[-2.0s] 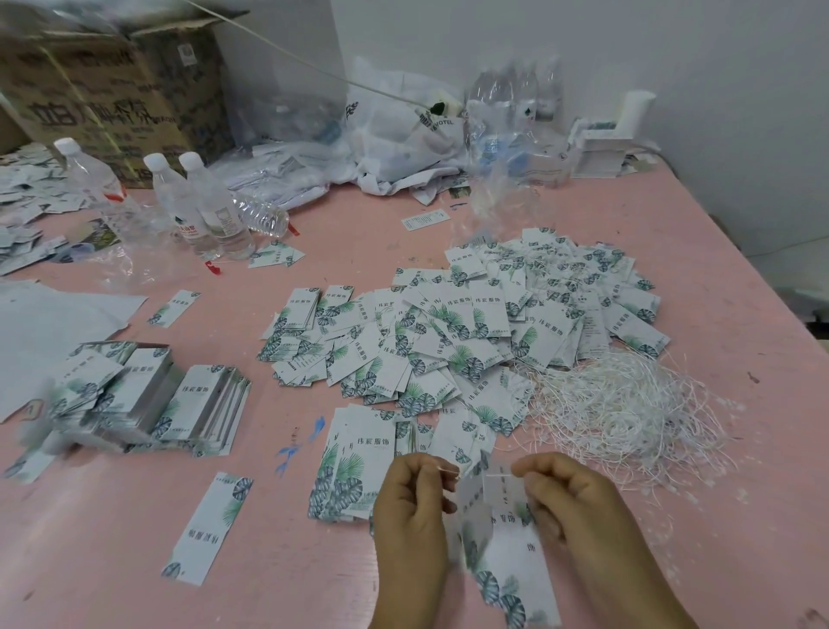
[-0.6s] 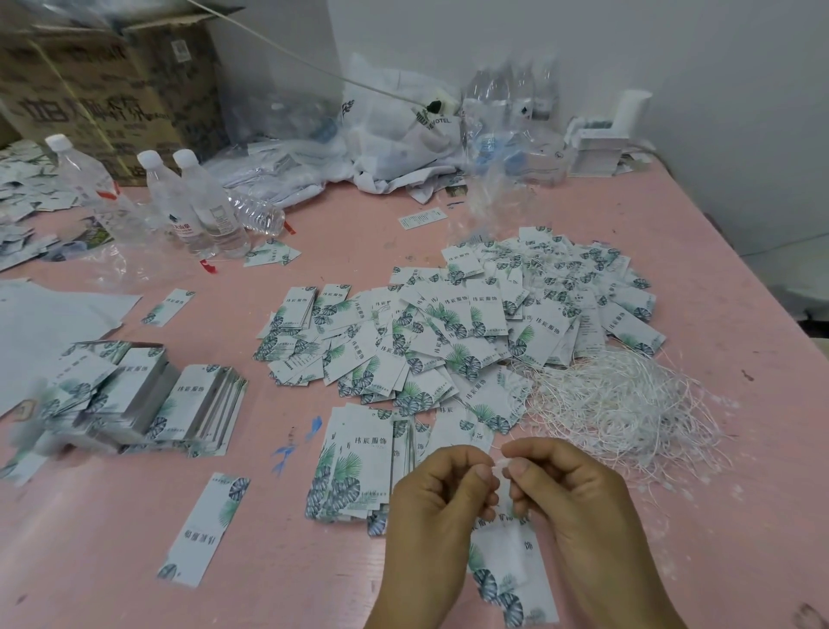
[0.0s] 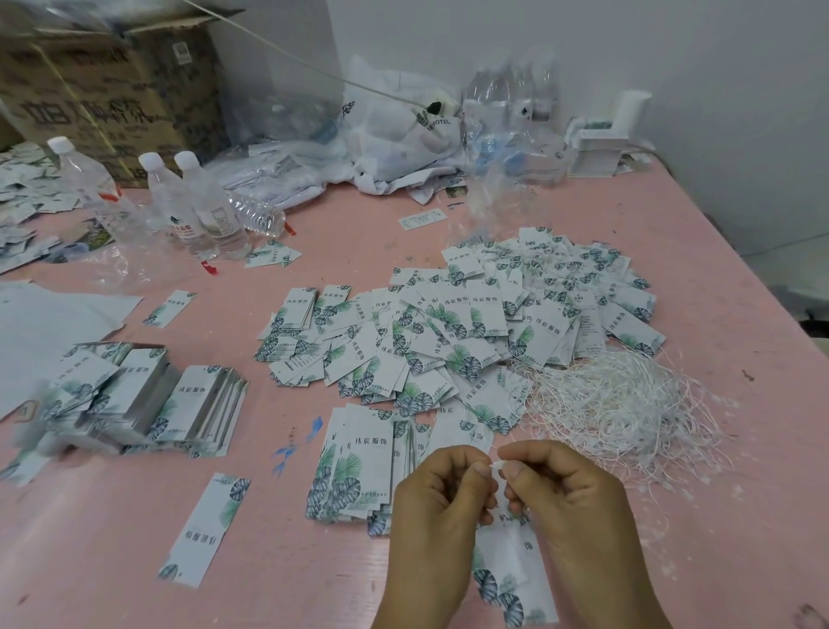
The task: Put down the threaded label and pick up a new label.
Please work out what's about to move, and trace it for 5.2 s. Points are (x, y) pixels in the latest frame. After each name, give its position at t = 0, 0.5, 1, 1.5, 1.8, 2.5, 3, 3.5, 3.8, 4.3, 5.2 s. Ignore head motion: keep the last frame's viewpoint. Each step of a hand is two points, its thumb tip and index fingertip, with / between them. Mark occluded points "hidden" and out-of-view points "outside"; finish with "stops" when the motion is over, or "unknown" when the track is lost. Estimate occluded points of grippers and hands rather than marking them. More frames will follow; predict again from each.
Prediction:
leaf-print label with string loop: (499, 527) (498, 531) (499, 540) (501, 510) (505, 449) (460, 330) stops
leaf-print paper label: (363, 466) (363, 466) (363, 466) (363, 466) (363, 466) (363, 466) (364, 463) (455, 416) (473, 500) (433, 483) (439, 491)
leaf-print paper label: (504, 567) (504, 567) (504, 567) (504, 567) (504, 567) (504, 567) (504, 567) (504, 567) (504, 567) (493, 541) (529, 472)
left hand: (480, 468)/(499, 475) (492, 478)/(499, 466) (507, 466)/(515, 478) (421, 424)/(432, 425) (476, 481)/(483, 466) (487, 505)/(495, 507) (473, 507)/(477, 529) (461, 485)/(481, 515) (486, 490)/(493, 463) (436, 470)/(452, 453) (434, 474)/(456, 466)
right hand: (502, 472)/(497, 454) (495, 477)/(493, 462) (489, 503)/(470, 447) (494, 511)/(486, 495) (508, 455)/(492, 441) (469, 418)/(464, 414) (369, 460)/(410, 457) (471, 420)/(470, 437) (482, 495)/(484, 503) (491, 565)/(480, 479) (550, 449)/(546, 440)

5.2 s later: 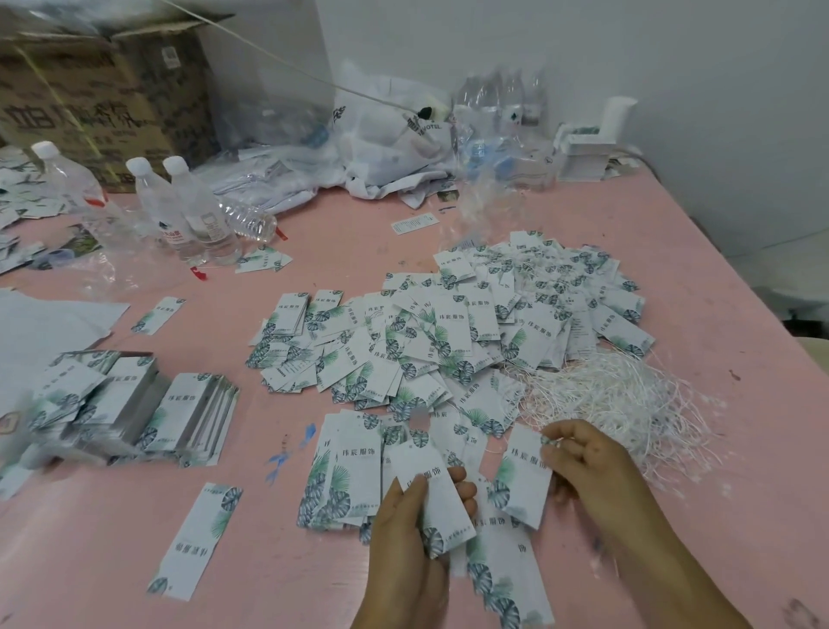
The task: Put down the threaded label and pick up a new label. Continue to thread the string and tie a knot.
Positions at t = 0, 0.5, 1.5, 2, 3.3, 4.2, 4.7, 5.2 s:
leaf-print paper label: (434, 497) (468, 498) (458, 499) (475, 528) (473, 541) (472, 542) (470, 535) (462, 515)
leaf-print paper label: (523, 476) (496, 493) (469, 492) (486, 519) (482, 538) (480, 538) (483, 529) (494, 521)
white tag string: hidden hidden (569, 464) (522, 449) (541, 466) (510, 490) (508, 481) (524, 484)
left hand: (428, 479)/(451, 471) (471, 484)/(481, 457) (462, 490)/(454, 438) (491, 497)/(480, 473) (488, 489)/(499, 504) (489, 490)/(495, 499) (461, 490)/(491, 479) (474, 490)/(468, 451)
right hand: (544, 451)/(539, 443) (494, 451)/(482, 446) (567, 445)/(566, 457) (527, 444)/(528, 449) (558, 458)/(566, 442) (492, 501)/(488, 491) (508, 489)/(506, 495) (490, 479)/(492, 485)

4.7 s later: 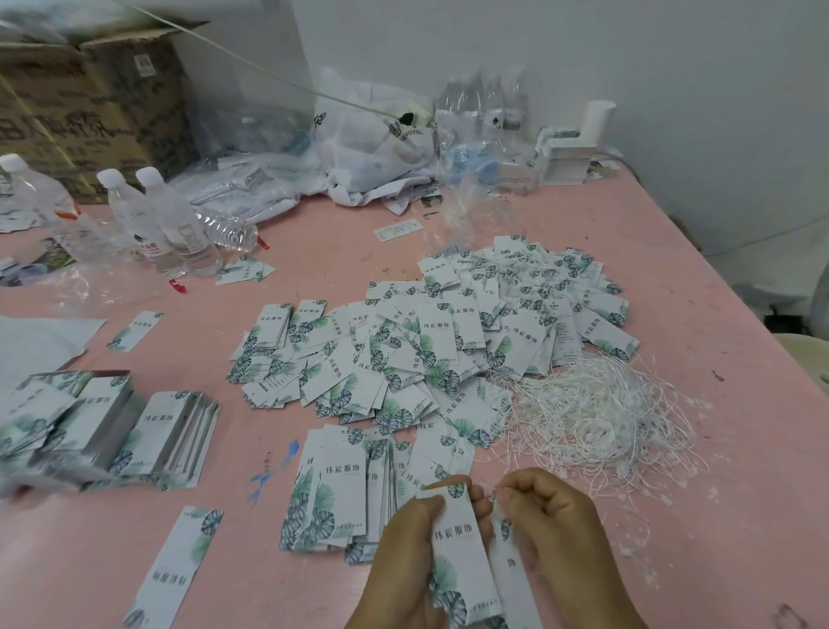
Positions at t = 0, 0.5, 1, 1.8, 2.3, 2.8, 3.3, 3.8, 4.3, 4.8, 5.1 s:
leaf-print paper label: (456, 554) (447, 535) (446, 528) (433, 526) (440, 529) (446, 525) (444, 532) (441, 538) (453, 544) (456, 509) (453, 512)
leaf-print paper label: (466, 553) (477, 545) (477, 550) (492, 510) (493, 516) (472, 543) (453, 541) (445, 542) (456, 546) (460, 511) (456, 514)
white tag string: (495, 495) (510, 498) (503, 501) (485, 493) (466, 487) (468, 492) (447, 491) (449, 491) (467, 493) (468, 479) (483, 479)
left hand: (448, 505)/(478, 493) (460, 506)/(454, 465) (466, 501)/(469, 471) (440, 483)/(430, 460) (450, 481)/(437, 458) (475, 493)/(446, 465) (416, 478)/(455, 482) (420, 482)/(458, 482) (470, 507)/(473, 496) (379, 457)/(404, 463) (386, 457)/(397, 459)
right hand: (495, 503)/(492, 511) (476, 494)/(478, 500) (479, 500)/(484, 499) (515, 497)/(500, 491) (486, 474)/(482, 462) (467, 495)/(469, 495) (449, 500)/(450, 504) (451, 502)/(452, 513) (463, 505)/(466, 507) (525, 501)/(506, 491) (544, 493)/(519, 474)

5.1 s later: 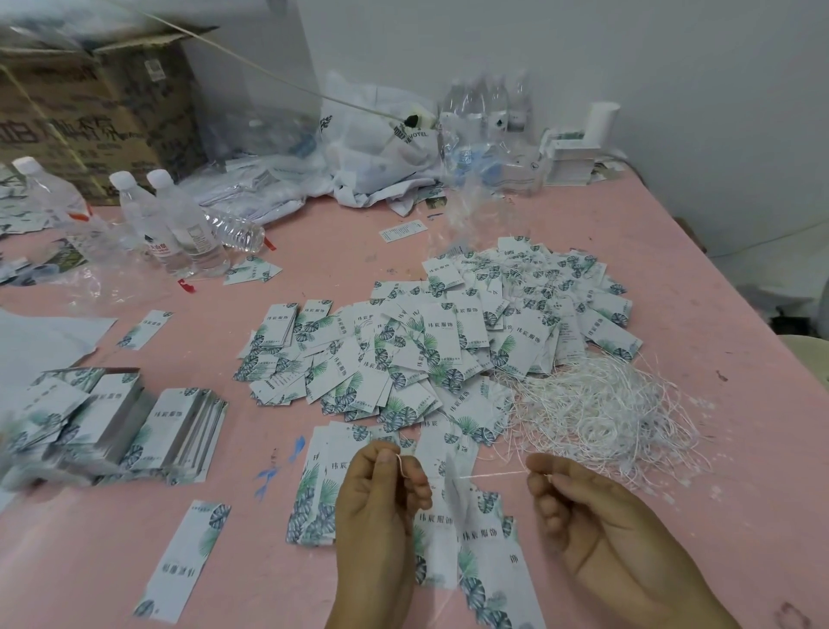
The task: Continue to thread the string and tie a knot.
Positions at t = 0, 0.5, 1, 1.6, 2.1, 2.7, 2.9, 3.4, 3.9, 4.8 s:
leaf-print paper label: (456, 506) (450, 543) (458, 550) (464, 551) (463, 553) (451, 554) (465, 516) (491, 506) (502, 510) (476, 316)
leaf-print paper label: (459, 508) (453, 546) (461, 553) (467, 553) (466, 556) (454, 556) (468, 517) (494, 508) (505, 512) (480, 318)
white tag string: (486, 475) (489, 479) (489, 480) (483, 481) (484, 488) (470, 490) (455, 468) (418, 458) (436, 462) hidden
left hand: (390, 453)/(401, 454) (468, 482)/(460, 464) (480, 498)/(480, 478) (475, 490)/(485, 489) (489, 505)/(478, 483) (478, 489)/(472, 497) (462, 467)/(463, 460) (393, 430)/(400, 432) (418, 455)/(427, 456) (459, 514)/(478, 505)
right hand: (545, 488)/(522, 470) (518, 487)/(499, 474) (496, 486)/(490, 475) (486, 493)/(484, 466) (484, 497)/(485, 476) (498, 488)/(487, 439) (456, 520)/(439, 454) (484, 521)/(488, 515) (510, 532)/(493, 526) (495, 336)/(496, 331)

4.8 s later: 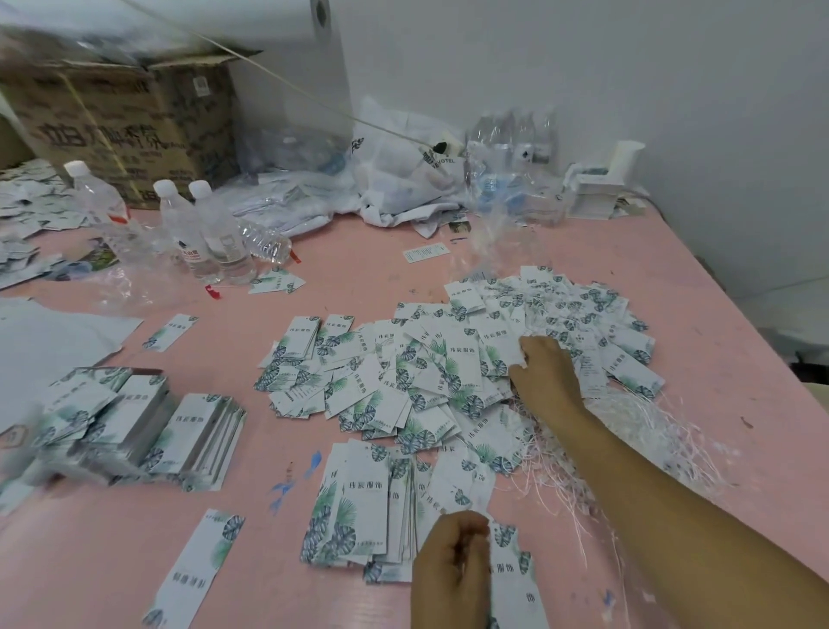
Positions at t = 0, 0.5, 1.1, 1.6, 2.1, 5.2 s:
leaf-print paper label: (360, 507) (363, 505) (448, 491) (452, 501) (456, 512) hidden
leaf-print paper label: hidden hidden (507, 583) (492, 559) (497, 528) hidden
right hand: (518, 364)/(519, 359) (363, 496)/(390, 479) (456, 517)/(457, 477) (455, 520)/(457, 442) (490, 551)/(486, 495) unknown

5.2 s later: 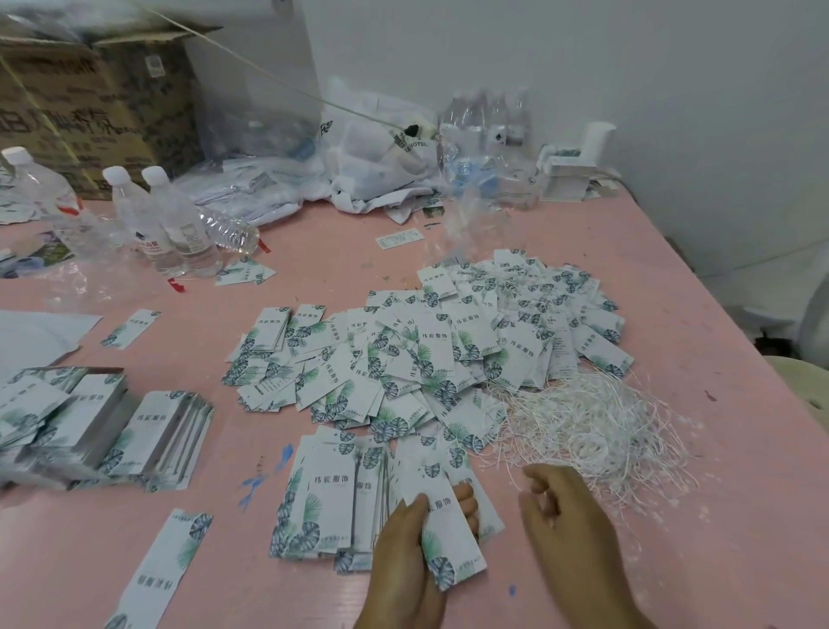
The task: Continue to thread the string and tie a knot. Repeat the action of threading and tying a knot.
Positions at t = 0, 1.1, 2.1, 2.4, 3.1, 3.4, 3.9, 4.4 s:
leaf-print paper label: hidden (452, 532) (466, 542) (464, 544) (487, 572) (498, 567) (489, 554) (493, 555)
white tag string: hidden (564, 405) (460, 485) (462, 487) (473, 500) (474, 507) (484, 510) (464, 489)

